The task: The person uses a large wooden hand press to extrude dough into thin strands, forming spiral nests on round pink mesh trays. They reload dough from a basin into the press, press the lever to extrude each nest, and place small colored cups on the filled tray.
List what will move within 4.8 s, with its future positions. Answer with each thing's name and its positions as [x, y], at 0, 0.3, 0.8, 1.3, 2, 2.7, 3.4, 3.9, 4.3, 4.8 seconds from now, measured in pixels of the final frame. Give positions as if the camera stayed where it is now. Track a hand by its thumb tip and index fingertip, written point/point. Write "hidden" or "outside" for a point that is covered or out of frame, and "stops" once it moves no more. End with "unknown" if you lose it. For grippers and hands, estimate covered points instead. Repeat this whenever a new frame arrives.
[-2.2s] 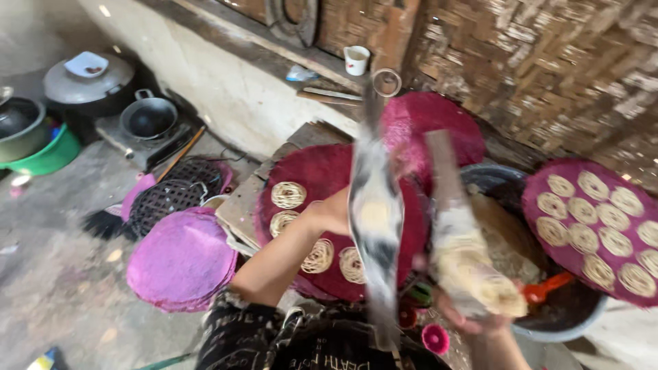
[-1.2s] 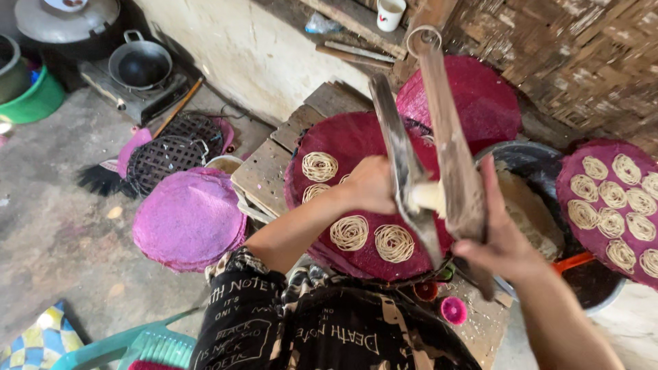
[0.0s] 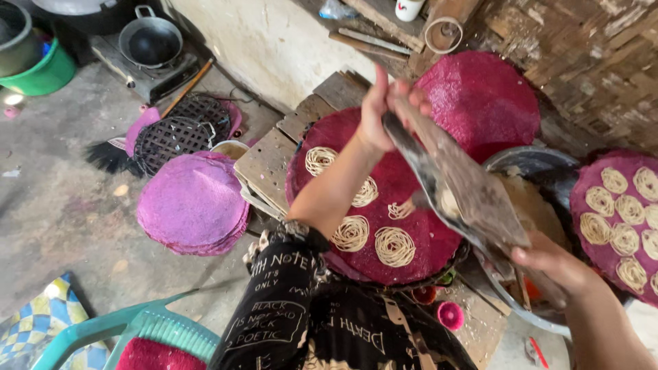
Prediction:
wooden press half with metal barrel: [437, 197] [431, 207] [420, 211] [450, 204] [467, 222] [444, 232] [461, 227] [555, 221] [551, 223] [534, 235]
wooden press half with white plunger: [473, 190] [466, 207] [452, 213] [484, 205] [504, 228] [478, 243] [490, 234] [592, 254] [597, 236] [579, 240]
left hand: [370, 62]/[399, 88] [363, 69]/[390, 98] [360, 80]/[386, 111] [401, 56]/[456, 76] [418, 84]/[459, 96] [400, 97]/[444, 114] [372, 133]/[369, 108] [288, 247]/[289, 232] [273, 230]/[291, 222] [282, 144]/[291, 143]
right hand: [515, 256]/[481, 239] [506, 279]/[480, 260] [487, 278]/[463, 261] [510, 272]/[475, 254] [529, 292]/[509, 286] [500, 312]/[486, 302] [507, 300]/[489, 279] [582, 298]/[542, 269] [578, 311]/[546, 273] [557, 321]/[532, 283]

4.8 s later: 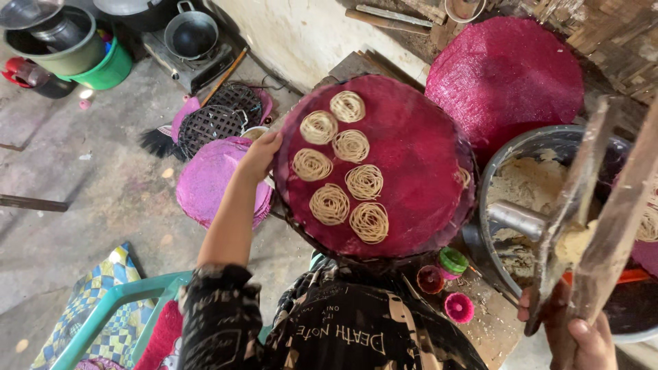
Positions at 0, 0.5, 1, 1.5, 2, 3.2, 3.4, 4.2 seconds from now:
wooden press half with metal barrel: [558, 224] [464, 211] [454, 206] [452, 202] [430, 202] [440, 173] [449, 161] [458, 154]
wooden press half with white plunger: [613, 231] [506, 207] [484, 203] [484, 203] [467, 209] [464, 166] [473, 152] [488, 164]
left hand: [288, 125]/[299, 125] [344, 20]/[401, 49] [395, 56]/[455, 55] [379, 46]/[440, 40] [362, 52]/[419, 56] [379, 41]/[428, 40] [373, 19]/[423, 13] [454, 95]/[463, 107]
right hand: [573, 320]/[554, 277] [525, 299]/[504, 266] [525, 247]/[494, 268] [535, 271]/[524, 286] [506, 272]/[497, 281] [498, 206]/[493, 241] [514, 198]/[511, 221] [510, 215]/[501, 220]

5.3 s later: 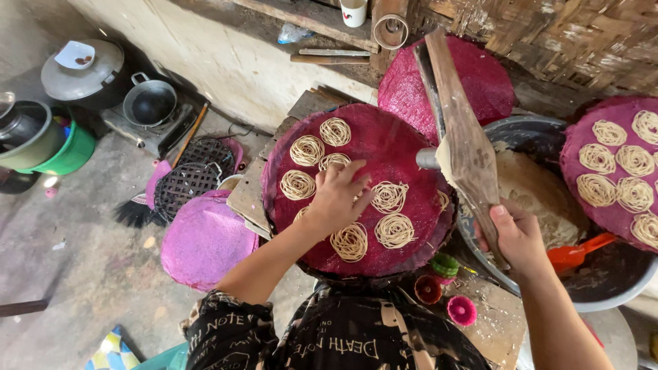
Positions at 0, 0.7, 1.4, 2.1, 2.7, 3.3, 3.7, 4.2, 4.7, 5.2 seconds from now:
wooden press half with metal barrel: [440, 156] outside [453, 266] [206, 301] [212, 296] [227, 292] [239, 304] [250, 312] [257, 311] [488, 228]
wooden press half with white plunger: [470, 159] outside [241, 227] [167, 285] [173, 275] [192, 264] [209, 262] [224, 270] [231, 258] [537, 156]
round pink mesh tray with dark woven base: [358, 192] [358, 192] [358, 192] [358, 192] [358, 192] [359, 193] [357, 196] [357, 201] [361, 191] [359, 206]
left hand: [375, 195]/[364, 177] [506, 240]/[531, 188] [246, 180]/[221, 145] [186, 261]/[150, 231] [194, 245]/[165, 219] [215, 229]/[197, 203] [235, 248]/[227, 227] [246, 248]/[241, 231] [260, 236]/[257, 225] [457, 193]/[465, 181]
right hand: [495, 205]/[480, 217] outside/[639, 303] [419, 189]/[419, 186] [423, 184]/[413, 184] [426, 184]/[415, 178] [461, 228]/[451, 224] [432, 264]/[433, 259] [457, 227]/[448, 226] [406, 284]/[399, 276] [560, 170]/[563, 133]

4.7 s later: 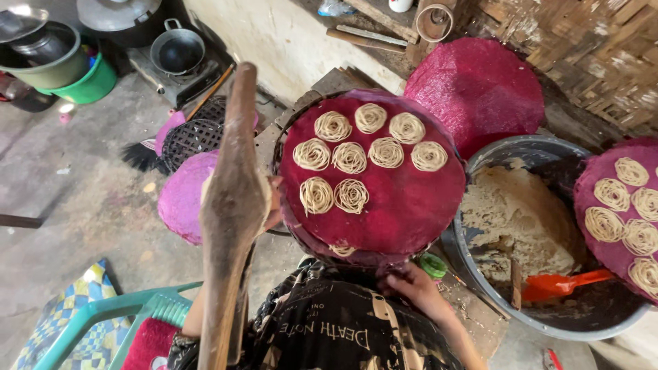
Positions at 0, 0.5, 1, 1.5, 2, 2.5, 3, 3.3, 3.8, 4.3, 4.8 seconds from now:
wooden press half with metal barrel: [247, 262] [492, 230] [531, 272] [523, 216] [475, 211] [366, 160] [326, 98] [330, 98] [340, 159] [343, 192] [344, 194]
wooden press half with white plunger: [232, 206] [560, 166] [547, 318] [652, 289] [547, 268] [437, 215] [450, 133] [447, 128] [426, 203] [418, 234] [416, 236]
wooden dough spatula: [515, 277] [515, 277] [515, 277] [515, 277] hidden hidden hidden hidden [506, 285] [503, 266] [466, 269]
left hand: [265, 191]/[265, 180] [468, 191]/[479, 181] [462, 259]/[471, 254] [521, 242]/[543, 216] [486, 228]/[498, 196] [413, 179]/[423, 147] [384, 124]/[377, 89] [385, 136]/[371, 92] [360, 174]/[368, 146] [352, 211]/[367, 190] [374, 216]/[389, 197]
right hand: [394, 275]/[388, 267] [580, 183]/[591, 149] [568, 281]/[603, 270] [597, 313]/[657, 311] [484, 283]/[491, 279] [534, 270]/[529, 245] [524, 263]/[506, 230] [490, 268]/[481, 238] [512, 287]/[504, 282] [508, 285]/[507, 268] [473, 279]/[467, 272]

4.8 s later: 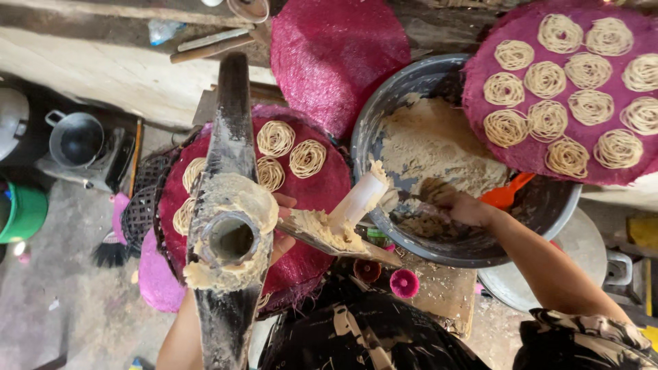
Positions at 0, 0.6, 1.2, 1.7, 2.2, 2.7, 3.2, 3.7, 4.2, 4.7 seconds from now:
wooden press half with metal barrel: [230, 237] [272, 206] [280, 217] [272, 221] [292, 203] [396, 187] [402, 164] [395, 157] [367, 140] [382, 140]
wooden press half with white plunger: [331, 232] [340, 226] [348, 242] [347, 242] [349, 239] [416, 210] [413, 200] [400, 199] [386, 205] [398, 206]
wooden dough spatula: [427, 208] [470, 193] [483, 208] [437, 200] [463, 194] [495, 180] [524, 181] [523, 158] [526, 135] [476, 158]
left hand: [279, 236]/[280, 211] [309, 207]/[311, 183] [318, 220]/[322, 197] [311, 226]/[317, 202] [318, 222]/[319, 197] [392, 200]/[402, 158] [395, 175]/[396, 153] [388, 161]/[386, 143] [388, 147]/[391, 133] [398, 150]/[399, 125]
right hand: [437, 215]/[429, 210] [514, 221]/[501, 217] [466, 215]/[475, 211] [430, 213]/[432, 208] [489, 223]/[482, 216] [553, 205]/[543, 208] [476, 198]/[449, 172] [559, 181]/[579, 186] [539, 168]/[553, 157] [497, 182]/[503, 159]

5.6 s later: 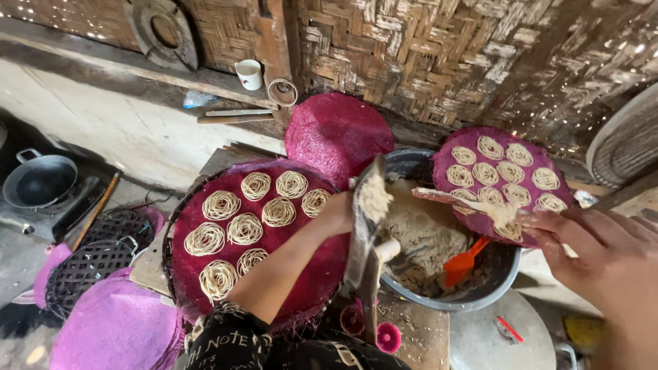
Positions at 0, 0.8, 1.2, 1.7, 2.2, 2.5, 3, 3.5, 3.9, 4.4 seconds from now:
wooden press half with metal barrel: [367, 211] [378, 214] [388, 199] [406, 214] [396, 208] [394, 209] [393, 207] [337, 169] [314, 182] [396, 261]
wooden press half with white plunger: [374, 265] [378, 260] [394, 255] [412, 248] [400, 261] [397, 258] [398, 269] [375, 268] [357, 278] hidden
wooden dough spatula: [499, 213] [485, 232] [453, 236] [453, 206] [451, 216] [451, 226] [457, 231] [426, 233] [418, 296] [423, 275]
left hand: [376, 219]/[371, 208] [379, 219]/[380, 205] [393, 208]/[388, 194] [397, 217]/[395, 202] [390, 208]/[387, 195] [389, 208]/[387, 189] [403, 217]/[409, 207] [337, 203]/[348, 191] [314, 214]/[323, 201] [390, 270]/[390, 236]
right hand: [518, 221]/[518, 219] [489, 243]/[492, 230] [459, 251]/[466, 241] [460, 239]/[469, 233] [459, 244]/[464, 239] [462, 252]/[466, 244] [470, 250]/[474, 241] [447, 249]/[448, 238] [426, 308]/[430, 299] [429, 294]/[427, 288]

